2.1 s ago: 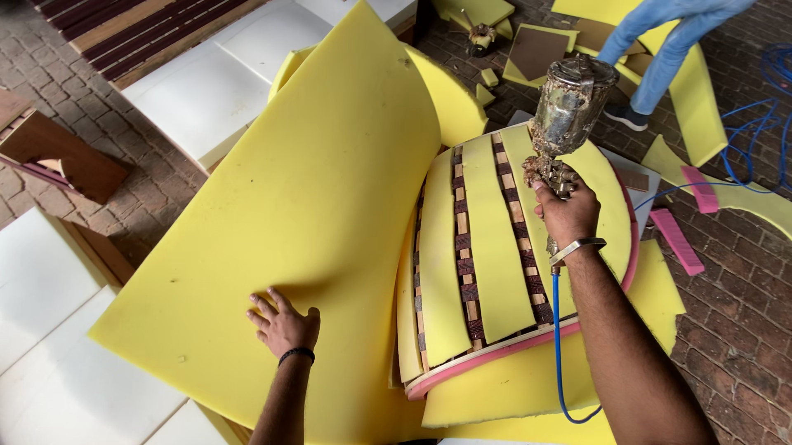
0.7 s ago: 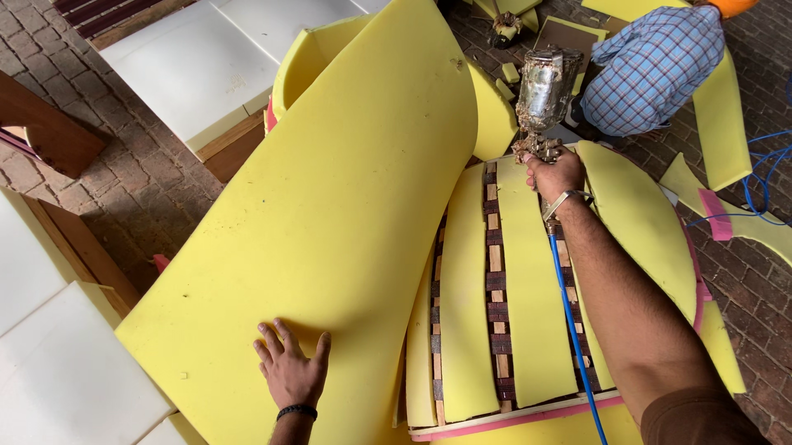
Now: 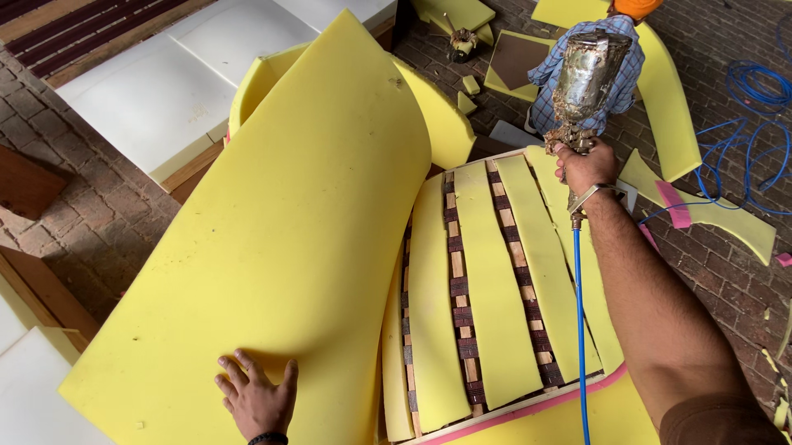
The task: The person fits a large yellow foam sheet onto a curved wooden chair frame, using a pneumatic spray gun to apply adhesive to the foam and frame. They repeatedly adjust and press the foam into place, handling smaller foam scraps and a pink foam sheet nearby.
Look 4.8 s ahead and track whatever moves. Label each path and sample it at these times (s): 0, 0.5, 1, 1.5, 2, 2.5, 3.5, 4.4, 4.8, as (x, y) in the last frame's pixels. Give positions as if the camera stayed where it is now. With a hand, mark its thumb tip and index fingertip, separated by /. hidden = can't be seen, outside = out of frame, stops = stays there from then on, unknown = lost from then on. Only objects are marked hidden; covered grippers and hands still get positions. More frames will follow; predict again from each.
metal spray gun with blue hose: (582, 105) (657, 106) (717, 193) (721, 347) (693, 443) outside outside (657, 271) (663, 401)
large yellow foam sheet: (278, 247) (278, 246) (278, 241) (275, 280) (271, 300) (255, 319) (264, 312) (269, 294) (263, 299)
left hand: (293, 362)/(236, 351) (293, 367)/(234, 354) (295, 374)/(235, 358) (298, 400)/(247, 366) (306, 416)/(264, 374) outside/(291, 401) outside/(302, 424) outside/(296, 421) outside/(305, 423)
right hand: (558, 148)/(563, 147) (620, 152)/(625, 151) (679, 238)/(677, 238) (676, 397)/(676, 389) outside outside outside (608, 337)/(633, 311) outside/(653, 440)

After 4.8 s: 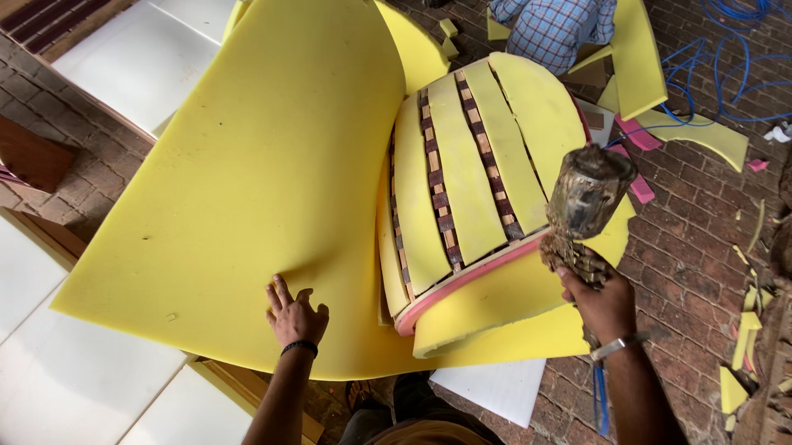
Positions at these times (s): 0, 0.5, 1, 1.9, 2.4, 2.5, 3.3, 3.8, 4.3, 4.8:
metal spray gun with blue hose: (582, 220) (616, 140) (639, 168) (592, 105) (489, 135) (486, 151) (519, 269) (548, 242) (530, 135) (556, 70)
large yellow foam sheet: (260, 192) (261, 195) (264, 187) (259, 194) (264, 189) (262, 192) (255, 213) (261, 195) (264, 192) (266, 187)
right hand: (563, 272)/(577, 253) (571, 202)/(591, 180) (595, 227)/(615, 210) (558, 166)/(566, 158) (487, 192)/(497, 173) (483, 205)/(495, 183) (506, 326)/(519, 304) (518, 300)/(533, 281) (505, 196)/(521, 174) (524, 132)/(543, 115)

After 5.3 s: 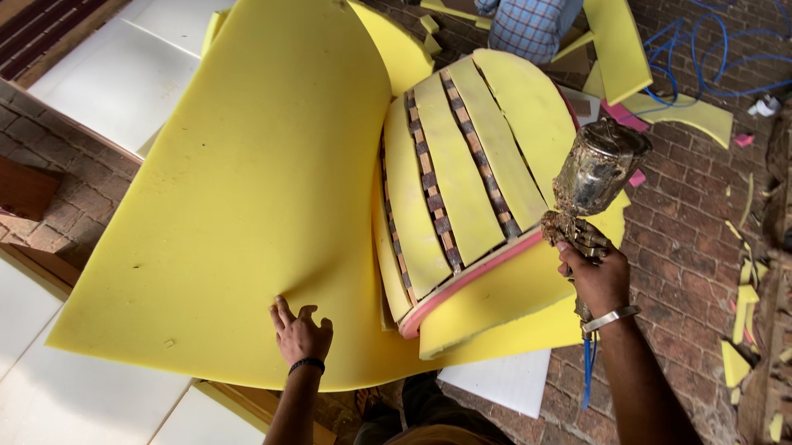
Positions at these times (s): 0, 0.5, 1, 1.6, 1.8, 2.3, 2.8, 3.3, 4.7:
metal spray gun with blue hose: (592, 192) (651, 250) (681, 304) (773, 404) outside outside outside outside hidden
large yellow foam sheet: (254, 198) (251, 205) (258, 213) (290, 212) stops
left hand: (324, 323)/(314, 309) (333, 338)/(324, 321) (357, 357)/(348, 336) (476, 384)/(461, 356) (532, 400)/(519, 371) (698, 427)/(688, 404) outside outside (362, 394)/(287, 431)
right hand: (562, 246)/(569, 237) (601, 302)/(628, 281) (618, 351)/(641, 328) outside/(742, 425) outside outside outside outside (628, 314)/(624, 304)

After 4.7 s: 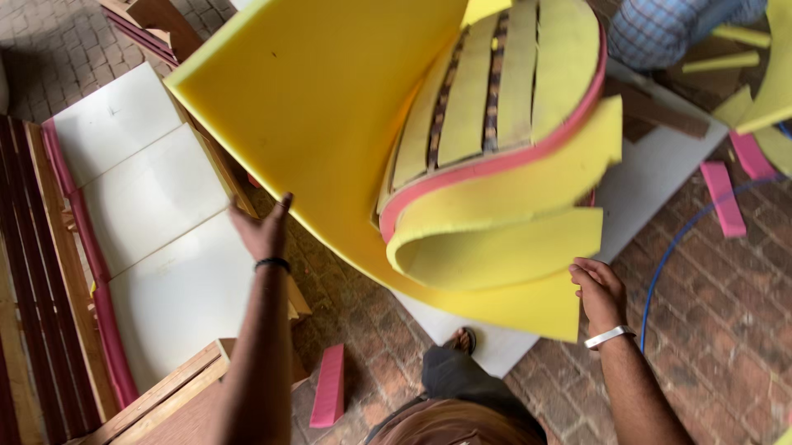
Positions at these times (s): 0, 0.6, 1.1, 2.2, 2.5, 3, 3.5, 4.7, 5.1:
large yellow foam sheet: (316, 136) (430, 98) (380, 107) (428, 81) (429, 80) (458, 15) (477, 28) (475, 93) (467, 123)
left hand: (291, 194)/(232, 192) (394, 213)/(396, 184) (328, 218)/(295, 203) (492, 15)/outside (498, 24)/(474, 5) outside (540, 15)/(525, 7) (562, 44)/(549, 33) (568, 30)/(553, 19)
right hand: (573, 270)/(576, 262) (621, 119)/(639, 109) (583, 109)/(578, 97) (569, 60)/(556, 22) (555, 62)/(538, 37) (542, 50)/(529, 49) (534, 55)/(520, 52) (446, 4)/(424, 1) (466, 56)/(435, 51)

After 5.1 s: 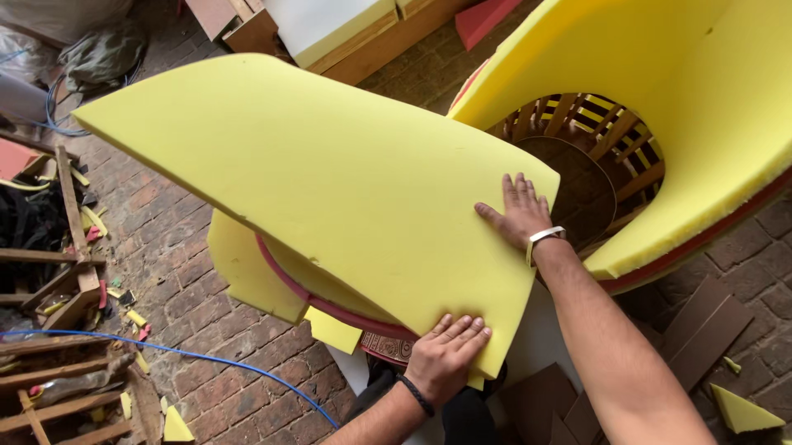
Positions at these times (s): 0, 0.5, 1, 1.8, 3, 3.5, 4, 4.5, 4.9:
large yellow foam sheet: (346, 192) (318, 217) (332, 216) (334, 237) (351, 155) (249, 91) (306, 76) (370, 162) (337, 226)
left hand: (468, 346)/(490, 324) (418, 133)/(412, 116) (348, 118)/(342, 126) (331, 142)/(335, 127) (204, 215)/(214, 193) (185, 190)/(202, 182) (204, 136)/(218, 137) (287, 102)/(296, 109) (321, 115)/(332, 130)
right hand: (477, 207)/(509, 173) (483, 288)/(506, 241) (547, 290)/(558, 271) (514, 288)/(542, 255) (332, 209)/(371, 172) (244, 120)/(259, 85) (308, 77)/(322, 78) (314, 219)/(318, 229) (271, 259)/(271, 267)

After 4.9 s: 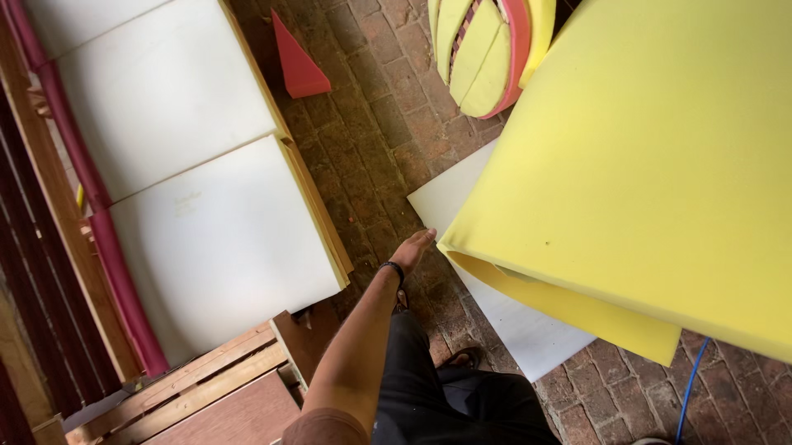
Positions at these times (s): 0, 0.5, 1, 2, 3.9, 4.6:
large yellow foam sheet: (643, 185) (577, 213) (592, 200) (676, 185) outside outside
left hand: (434, 227)/(430, 230) (444, 208)/(461, 211) (506, 204)/(537, 207) (551, 192)/(539, 146) (752, 256)/(782, 171) outside
right hand: (733, 257)/(732, 263) (644, 251)/(645, 255) (656, 241)/(660, 246) (661, 221)/(666, 221) unknown

